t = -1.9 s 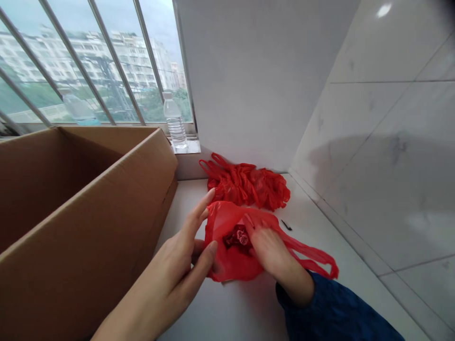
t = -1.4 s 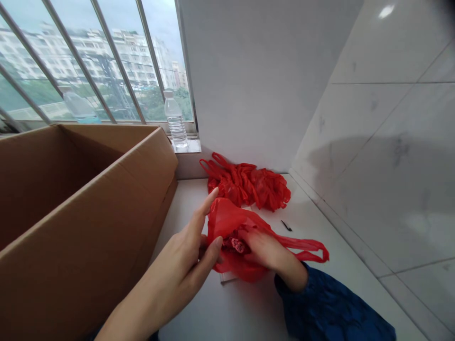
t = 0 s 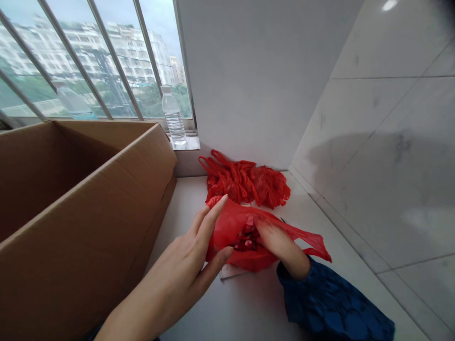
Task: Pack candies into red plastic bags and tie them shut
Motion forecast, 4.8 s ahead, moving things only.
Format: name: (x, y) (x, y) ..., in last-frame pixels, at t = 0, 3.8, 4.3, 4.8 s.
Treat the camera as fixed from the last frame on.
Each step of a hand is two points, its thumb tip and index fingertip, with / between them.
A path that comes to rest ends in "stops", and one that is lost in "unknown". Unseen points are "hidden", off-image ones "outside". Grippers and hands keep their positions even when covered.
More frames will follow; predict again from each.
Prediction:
red candy packet with white heart label: hidden (274, 224) (260, 234) (264, 239)
left hand: (226, 249)/(224, 201) (225, 271)/(235, 220) (226, 268)/(235, 220) (225, 273)/(235, 223)
right hand: (258, 236)/(247, 223) (281, 219)/(277, 224) (277, 222)/(265, 221) (268, 228)/(260, 233)

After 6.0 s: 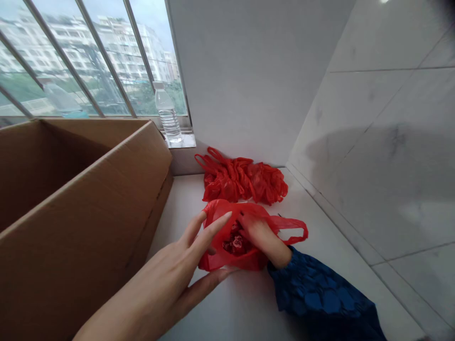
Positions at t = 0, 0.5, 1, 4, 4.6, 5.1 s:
red candy packet with white heart label: hidden hidden hidden (241, 228) (231, 217) (234, 210)
right hand: (236, 221)/(231, 214) (251, 226)/(250, 216) (244, 231)/(237, 225) (251, 232)/(244, 229) (241, 218)/(235, 217) (235, 210)/(234, 212)

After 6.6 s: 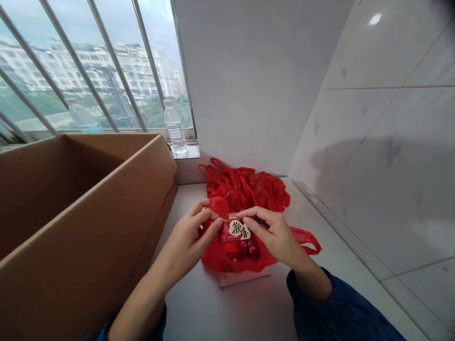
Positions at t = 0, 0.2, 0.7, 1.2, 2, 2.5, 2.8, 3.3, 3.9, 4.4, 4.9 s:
small red candy with white print: hidden hidden hidden hidden hidden hidden hidden (245, 236) (233, 231) (234, 229) (236, 223)
left hand: (221, 220)/(218, 233) (221, 220)/(219, 231) (218, 221)/(219, 230) (220, 258)/(229, 223) (217, 250)/(217, 207) (218, 250)/(219, 209) (219, 250)/(221, 208) (219, 244)/(220, 206) (223, 229)/(218, 239) (221, 226)/(218, 239) (231, 227)/(230, 243)
right hand: (245, 219)/(235, 218) (243, 221)/(233, 219) (248, 224)/(237, 223) (241, 235)/(232, 241) (234, 263)/(233, 252) unknown

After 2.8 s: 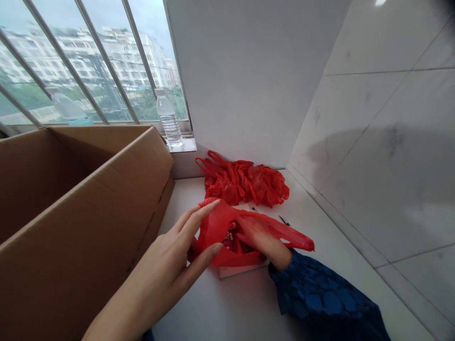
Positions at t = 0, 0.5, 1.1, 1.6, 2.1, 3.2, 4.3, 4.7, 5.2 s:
red plastic bag of candies: (232, 236) (232, 235) (240, 242) (239, 243) (240, 243) (240, 243) (238, 235) (237, 227) (240, 243)
small red candy with white print: hidden (243, 229) (231, 225) (232, 223) (234, 217) (234, 226) hidden hidden hidden
left hand: (217, 245)/(218, 202) (217, 239)/(218, 200) (220, 224)/(216, 234) (219, 221)/(216, 233) (229, 221)/(229, 237) (226, 221)/(224, 234) (224, 226)/(230, 199) (218, 216)/(217, 190) (231, 221)/(230, 229)
right hand: (236, 232)/(229, 221) (242, 232)/(235, 226) (238, 222)/(227, 215) (235, 235)/(231, 220) (236, 230)/(230, 215) (234, 227)/(234, 227) unknown

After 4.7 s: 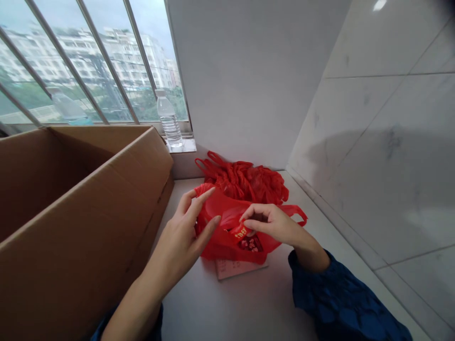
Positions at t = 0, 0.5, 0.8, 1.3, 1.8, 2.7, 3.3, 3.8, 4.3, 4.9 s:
red plastic bag of candies: (236, 228) (239, 244) (239, 244) (239, 244) (239, 244) (240, 243) (238, 240) (239, 246) stops
small red candy with white print: hidden hidden hidden hidden hidden hidden (245, 230) (235, 236) (233, 235) (239, 231)
left hand: (217, 216)/(217, 191) (230, 222)/(229, 230) (233, 226)/(229, 229) (232, 224)/(226, 233) (231, 225)/(228, 232) (226, 241)/(237, 224) (215, 230)/(230, 226) (228, 240)/(226, 234) (228, 237)/(223, 242) (234, 235)/(224, 242)
right hand: (243, 223)/(242, 224) (241, 217)/(238, 218) (239, 219)/(237, 221) (239, 214)/(242, 221) (237, 217)/(238, 224) (254, 223)/(246, 226) (247, 231)/(243, 227) (239, 242)/(238, 236) (236, 235)/(238, 240) (240, 224)/(243, 233)

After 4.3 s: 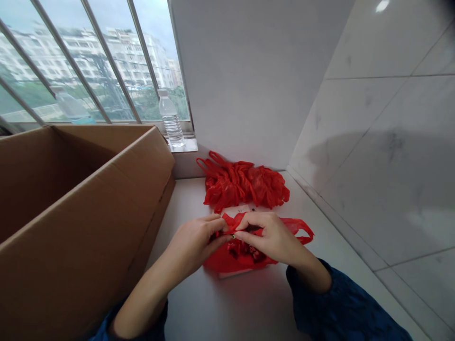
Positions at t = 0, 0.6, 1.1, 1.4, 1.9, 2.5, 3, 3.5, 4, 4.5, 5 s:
red plastic bag of candies: (239, 246) (241, 246) (239, 246) (240, 242) (242, 237) (242, 247) (250, 255) (245, 250) (242, 254) (240, 258) (233, 245)
small red candy with white print: (234, 234) (241, 230) (240, 229) (261, 234) hidden hidden hidden hidden hidden hidden hidden
left hand: (229, 236)/(225, 241) (235, 234)/(226, 241) (233, 228)/(227, 239) (220, 225)/(224, 222) (209, 234)/(213, 206) (165, 183)/(149, 168) (251, 212)/(257, 198) (243, 217)/(241, 225) (236, 211)/(237, 216) (241, 214)/(243, 210) (208, 201)/(201, 196)
right hand: (237, 234)/(239, 240) (242, 224)/(245, 232) (245, 215)/(251, 228) (259, 220)/(264, 235) (303, 224)/(310, 220) (322, 178)/(322, 170) (236, 212)/(236, 191) (234, 220)/(235, 188) (245, 204)/(241, 209) (248, 216)/(251, 219) (278, 227)/(289, 232)

